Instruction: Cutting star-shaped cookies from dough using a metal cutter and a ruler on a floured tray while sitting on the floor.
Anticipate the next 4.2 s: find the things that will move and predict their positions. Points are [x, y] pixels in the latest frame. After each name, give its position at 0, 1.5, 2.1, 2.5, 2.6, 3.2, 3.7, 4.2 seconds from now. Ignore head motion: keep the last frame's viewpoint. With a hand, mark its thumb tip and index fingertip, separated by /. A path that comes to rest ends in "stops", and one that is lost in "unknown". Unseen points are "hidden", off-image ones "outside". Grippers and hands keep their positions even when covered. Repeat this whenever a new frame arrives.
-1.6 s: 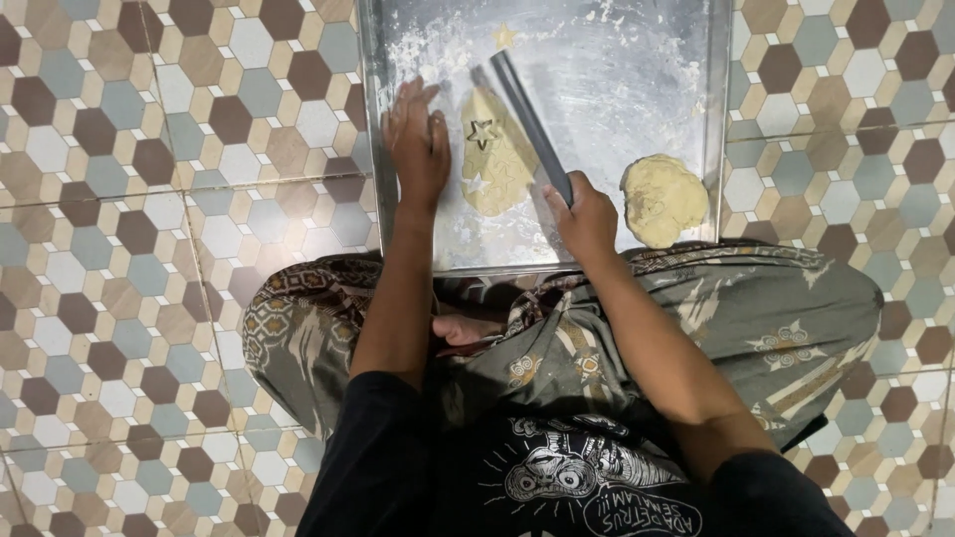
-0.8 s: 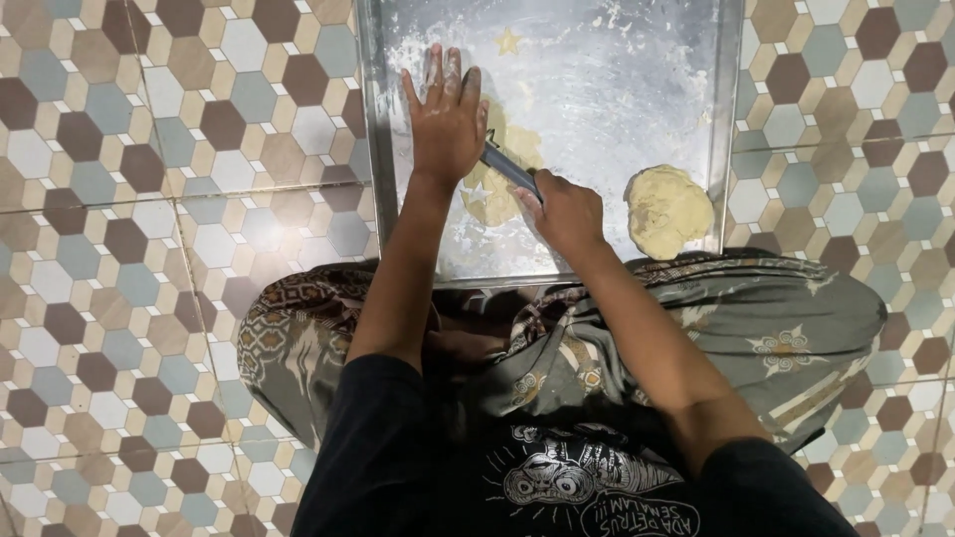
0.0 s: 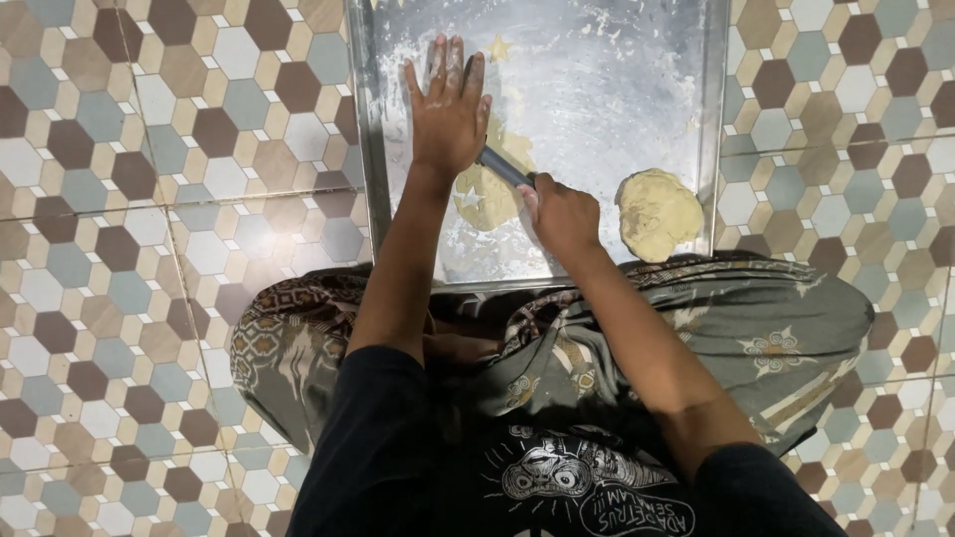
left hand: [488, 95]/[479, 52] [487, 94]/[472, 49] [488, 94]/[474, 52] [502, 80]/[490, 36] [498, 85]/[487, 41] [486, 98]/[476, 57] [494, 92]/[484, 49] [475, 115]/[463, 68]
right hand: [526, 187]/[544, 185] [522, 193]/[544, 189] [524, 193]/[544, 195] [530, 189]/[543, 196] [526, 191]/[543, 194] [519, 197]/[541, 191] [519, 196]/[541, 192] [516, 207]/[542, 199]

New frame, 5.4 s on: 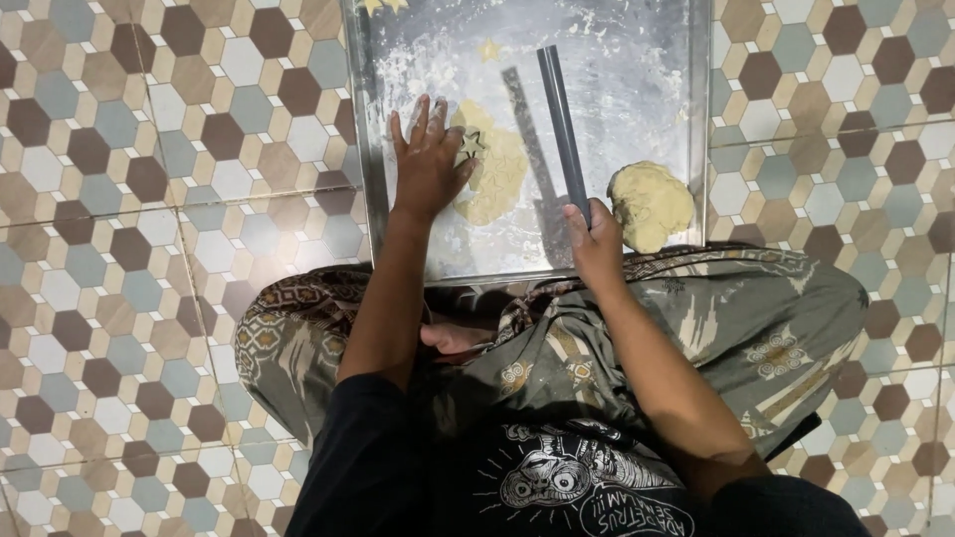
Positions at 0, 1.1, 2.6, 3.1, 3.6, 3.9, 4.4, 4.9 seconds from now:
metal star cookie cutter: [470, 146] [468, 141] [498, 144] [496, 143] [498, 143] [500, 143] [499, 143] [506, 147]
left hand: [473, 163]/[459, 136] [472, 161]/[460, 133] [501, 164]/[476, 125] [499, 157]/[488, 132] [497, 155]/[485, 132] [495, 156]/[487, 135] [488, 161]/[485, 126] [465, 163]/[481, 126]

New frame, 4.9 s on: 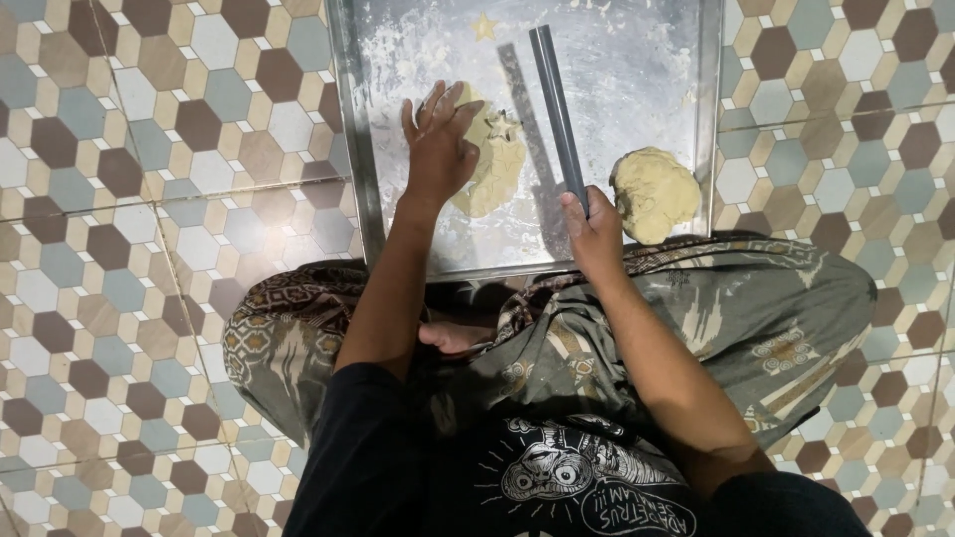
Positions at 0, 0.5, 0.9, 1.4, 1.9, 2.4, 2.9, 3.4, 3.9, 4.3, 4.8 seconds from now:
gray pipe rolling pin: [561, 122] [566, 129] [572, 136] [569, 127] [561, 128] [561, 129] [561, 129] [523, 135] [512, 142] stops
left hand: [462, 148]/[478, 109] [776, 465]/[830, 424] [684, 326]/[711, 291] [504, 153]/[492, 105] [499, 150]/[490, 122] [496, 146]/[493, 121] [493, 149]/[492, 117] [451, 49]/[442, 9] [528, 72]/[511, 32] [533, 73]/[521, 34] [531, 73]/[524, 36]
right hand: [566, 197]/[566, 211] [571, 199]/[570, 214] [573, 197]/[576, 213] [572, 192]/[574, 195] [567, 193]/[568, 196] [566, 193]/[568, 196] [567, 193]/[568, 196] [544, 189]/[555, 174] [537, 196]/[550, 181] [542, 193]/[556, 192] [539, 194]/[556, 194]

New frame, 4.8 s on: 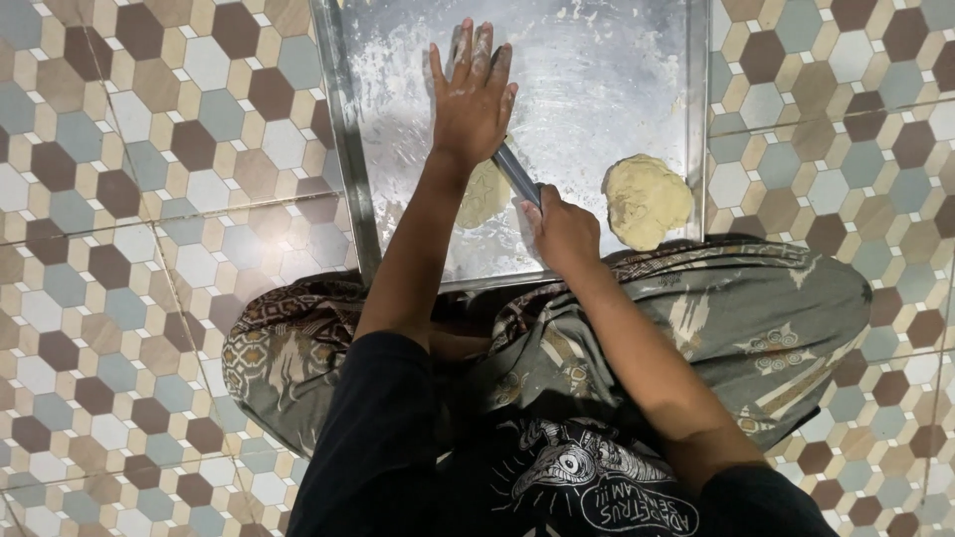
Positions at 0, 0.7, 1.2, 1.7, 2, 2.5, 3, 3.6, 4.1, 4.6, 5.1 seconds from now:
left hand: [515, 83]/[507, 46] [524, 84]/[512, 47] [526, 84]/[519, 41] [506, 94]/[493, 50] [524, 81]/[513, 36] [525, 85]/[516, 38] [513, 91]/[502, 46] [540, 78]/[530, 27] [510, 92]/[499, 44] [550, 79]/[532, 25] [523, 88]/[507, 37]

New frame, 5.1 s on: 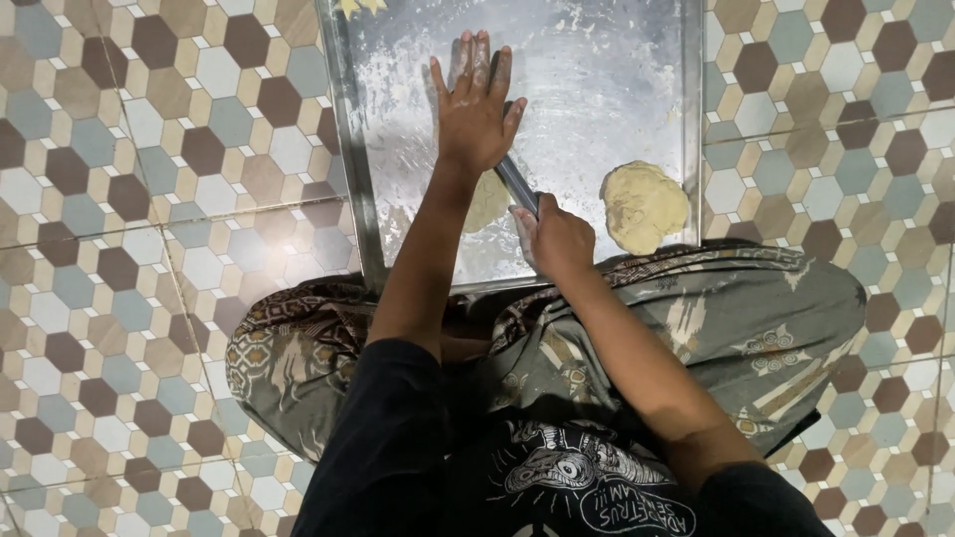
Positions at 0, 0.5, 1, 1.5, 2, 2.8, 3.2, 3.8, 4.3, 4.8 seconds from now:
gray pipe rolling pin: [503, 164] [504, 166] [512, 163] [501, 167] [495, 176] [561, 137] [570, 132] [563, 125] [557, 124] [553, 126]
left hand: [520, 96]/[504, 48] [512, 98]/[500, 52] [552, 91]/[536, 37] [508, 104]/[498, 56] [494, 121]/[482, 78] [450, 177]/[426, 135] [492, 177]/[475, 139] [493, 164]/[481, 136] [493, 160]/[484, 136] [494, 157]/[490, 136]
right hand: [526, 214]/[544, 210] [523, 211]/[546, 214] [533, 206]/[550, 217] [518, 215]/[545, 214] [515, 224]/[541, 218] [562, 195]/[566, 210] [567, 191]/[565, 210] [564, 188]/[561, 209] stops

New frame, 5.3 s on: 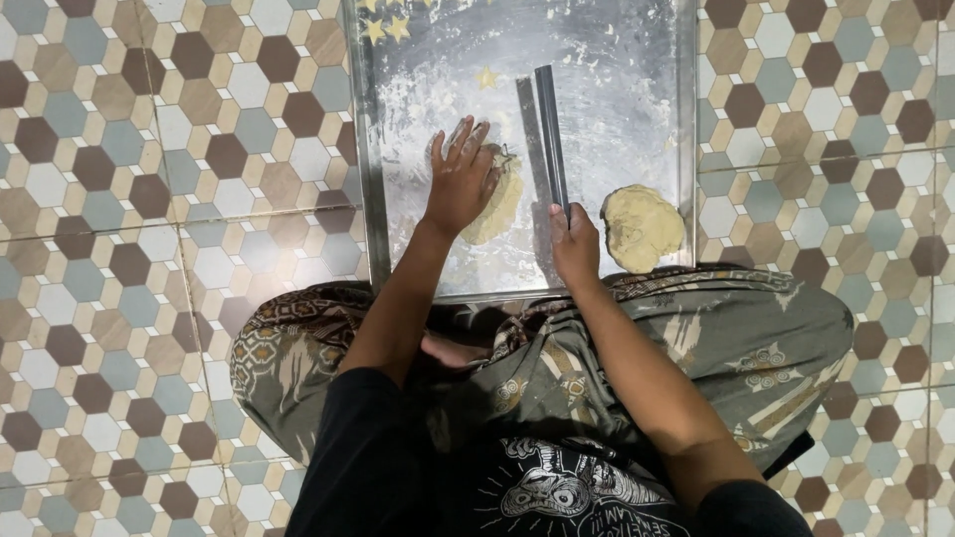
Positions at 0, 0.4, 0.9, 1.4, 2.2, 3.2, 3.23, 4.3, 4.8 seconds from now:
gray pipe rolling pin: [554, 151] [559, 151] [555, 152] [550, 155] [549, 157] [541, 158] [539, 158] [489, 175] [492, 173]
metal star cookie cutter: [500, 160] [441, 128] [468, 139] [471, 143] [469, 144] [469, 144] [469, 144] hidden hidden
left hand: [498, 169]/[494, 151] [449, 139]/[434, 126] [467, 151]/[455, 136] [475, 155]/[461, 139] [454, 170]/[451, 137] [434, 167]/[440, 131] [427, 165]/[434, 127] [492, 107]/[473, 73] [505, 104]/[491, 68]
right hand: [557, 208]/[555, 228] [559, 206]/[555, 229] [556, 208]/[554, 230] [553, 210]/[553, 230] [553, 211]/[553, 231] [546, 214]/[550, 228] [544, 215]/[549, 228] [515, 227]/[536, 221] [521, 224]/[537, 225]

